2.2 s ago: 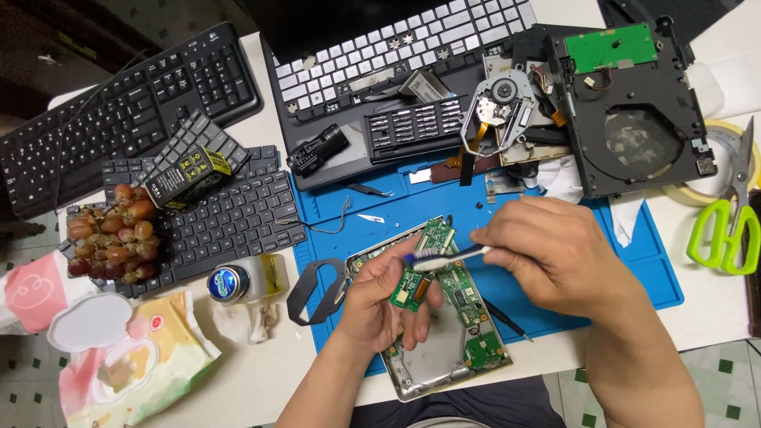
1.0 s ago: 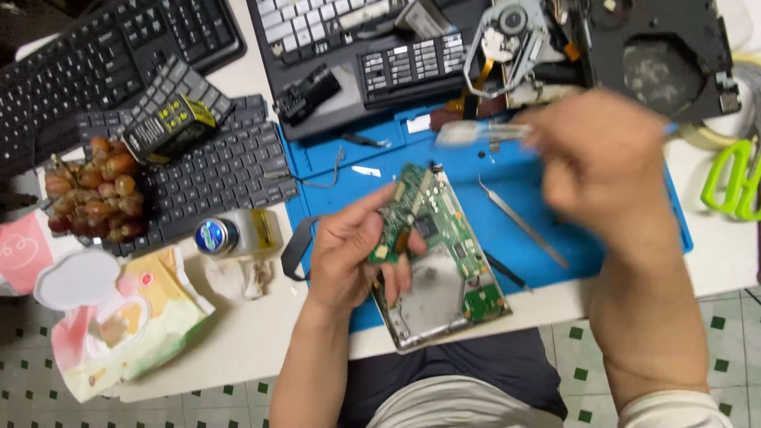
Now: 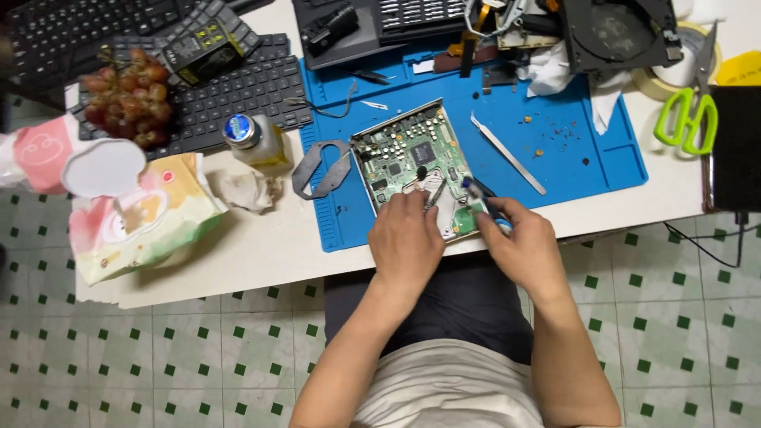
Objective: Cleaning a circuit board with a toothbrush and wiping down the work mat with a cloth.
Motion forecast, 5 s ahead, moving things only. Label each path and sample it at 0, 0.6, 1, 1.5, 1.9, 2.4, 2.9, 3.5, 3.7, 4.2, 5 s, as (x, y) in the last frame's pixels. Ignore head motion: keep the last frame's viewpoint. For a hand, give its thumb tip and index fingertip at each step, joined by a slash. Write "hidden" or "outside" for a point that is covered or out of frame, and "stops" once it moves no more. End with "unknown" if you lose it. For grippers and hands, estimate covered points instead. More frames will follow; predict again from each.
blue and white toothbrush: (491, 209) (498, 196) (497, 202) (497, 206) (498, 207) (516, 201) (548, 223) (682, 181) outside outside outside
small green circuit board: (435, 195) (432, 214) (432, 214) (432, 214) (432, 214) (432, 214) (456, 227) (564, 172) (675, 99) outside outside
metal chassis with green mainboard: (416, 169) (416, 169) (416, 169) (416, 169) (413, 170) (420, 177) (439, 182) (549, 118) (674, 36) outside outside
left hand: (433, 212)/(426, 199) (390, 208)/(397, 197) (349, 216)/(337, 199) (343, 202)/(346, 204) (329, 199)/(337, 198) (328, 204)/(329, 200) (349, 219)/(342, 194) (520, 165)/(486, 116) (596, 150)/(550, 90) (476, 169)/(460, 146) (416, 219)/(395, 196)
right hand: (481, 216)/(487, 203) (477, 220)/(469, 215) (479, 217)/(472, 208) (479, 223)/(470, 211) (480, 224)/(469, 208) (485, 219)/(482, 209) (510, 231)/(502, 216) (628, 180)/(606, 168) (752, 114)/(727, 106) outside outside

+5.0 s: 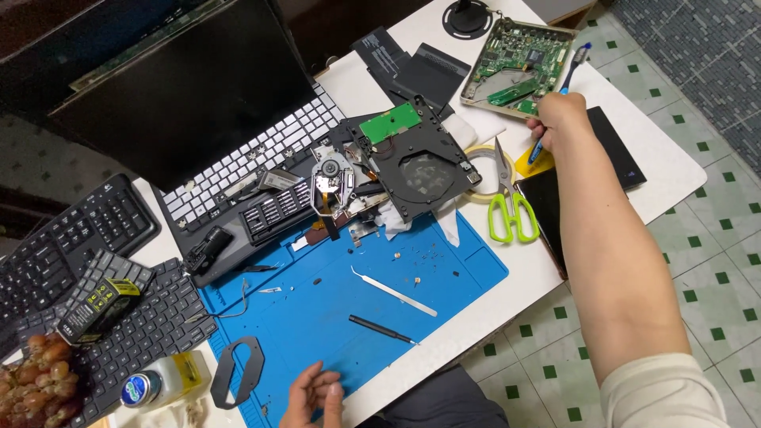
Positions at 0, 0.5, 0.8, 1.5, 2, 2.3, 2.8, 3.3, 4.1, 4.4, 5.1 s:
blue and white toothbrush: (565, 89) (553, 91) (330, 370) (411, 213) (410, 194) (411, 198) (414, 215) (425, 210) (544, 300) (526, 307) (519, 313)
white wiping cloth: (394, 219) (394, 219) (394, 219) (394, 219) (394, 219) (394, 219) (394, 219) (394, 219) (403, 208) (400, 209) (373, 213)
left hand: (340, 382)/(317, 362) (337, 389)/(320, 363) (332, 326)/(378, 296) outside/(316, 421) (315, 427)/(317, 407) (317, 427)/(317, 407) outside/(319, 405) outside/(316, 407) (396, 224)/(391, 221) (386, 223)/(386, 221) (368, 224)/(365, 229)
right hand: (553, 113)/(546, 105) (524, 101)/(523, 87) (381, 293)/(363, 273) (395, 228)/(416, 185) (399, 219)/(410, 178) (403, 225)/(409, 191) (407, 225)/(409, 200) (416, 225)/(417, 203) (516, 293)/(513, 285) (501, 301)/(498, 295) (496, 310)/(492, 305)

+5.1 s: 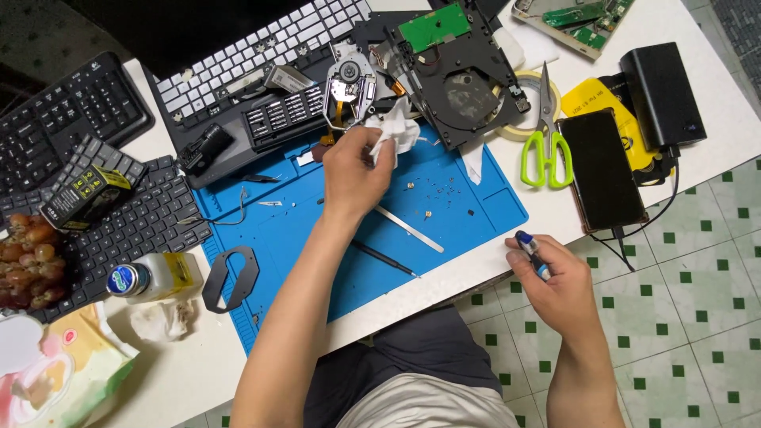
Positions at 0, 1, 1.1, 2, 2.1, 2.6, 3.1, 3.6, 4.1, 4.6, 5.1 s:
blue and white toothbrush: (535, 259) (397, 289) (386, 281) (430, 244) (433, 245) (426, 243) (425, 239) (424, 237) (428, 237) (425, 246) (430, 249)
white wiping cloth: (394, 131) (266, 324) (281, 308) (378, 251) (350, 256) (376, 252) (375, 249) (366, 241) (358, 245) stops
thin black screwdriver: (384, 258) (378, 260) (373, 260) (415, 223) (417, 224) (407, 229) (408, 224) (408, 222) (411, 223) stops
left hand: (386, 142)/(382, 148) (265, 315)/(262, 346) (288, 311)/(284, 315) (376, 275)/(385, 260) (350, 283)/(357, 264) (369, 275)/(381, 262) (372, 271)/(381, 257) (364, 261)/(372, 252) (336, 314)/(330, 287) (210, 357)/(201, 349) (232, 340)/(227, 332)
right hand: (511, 253)/(507, 247) (400, 280)/(403, 267) (391, 267)/(396, 264) (431, 240)/(437, 237) (434, 242)/(440, 239) (432, 251)/(430, 237) (432, 250)/(433, 234) (433, 249)/(435, 232) (433, 247)/(437, 231) (434, 247)/(440, 235) (433, 242)/(441, 240)

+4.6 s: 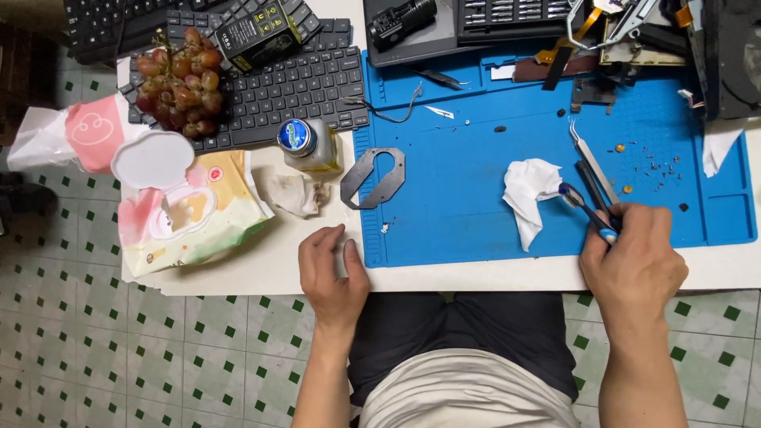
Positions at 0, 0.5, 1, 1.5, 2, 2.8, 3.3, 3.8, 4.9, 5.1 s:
left hand: (345, 241)/(339, 230) (370, 234)/(366, 224) (381, 218)/(384, 212) (385, 218)/(385, 219) (375, 215)/(381, 220) (357, 122)/(377, 71) (382, 221)/(384, 205) (369, 214)/(391, 214) (390, 78)/(386, 85) (377, 94)/(386, 77)
right hand: (606, 222)/(620, 212) (603, 217)/(615, 217) (603, 217)/(611, 217) (605, 214)/(614, 211) (603, 212)/(614, 210) (596, 211)/(608, 211) (602, 213)/(611, 214) (601, 210)/(611, 211) stops

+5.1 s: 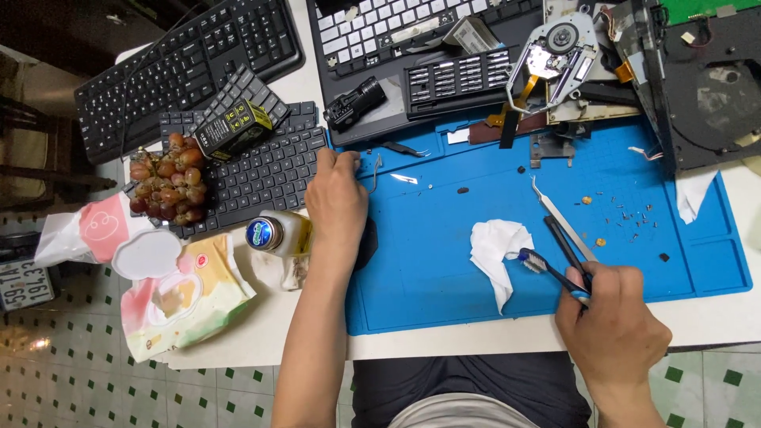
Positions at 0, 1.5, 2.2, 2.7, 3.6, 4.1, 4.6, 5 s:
dark oval metal bracket: (367, 240) (380, 195) (386, 165) (366, 211) (366, 211) (366, 211) (373, 180) (390, 153)
black tweezers: (403, 149) (403, 149) hidden hidden hidden (392, 137) hidden hidden
left hand: (348, 176)/(355, 158) (379, 211)/(364, 204) (344, 191)/(352, 166) (412, 160)/(419, 149) (412, 157)/(415, 155) (375, 129)/(383, 131) (373, 209)/(361, 191) (390, 172)/(382, 166)

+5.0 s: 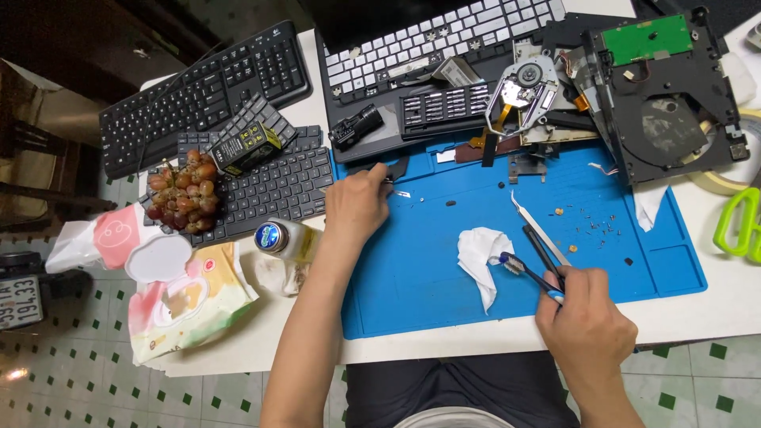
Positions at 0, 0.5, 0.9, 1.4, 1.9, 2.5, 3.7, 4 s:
left hand: (385, 187)/(378, 181) (358, 207)/(357, 207) (346, 206)/(344, 190) (360, 221)/(357, 225) (367, 224)/(365, 222) (339, 193)/(333, 188) (391, 219)/(382, 199) (362, 257)/(375, 227)

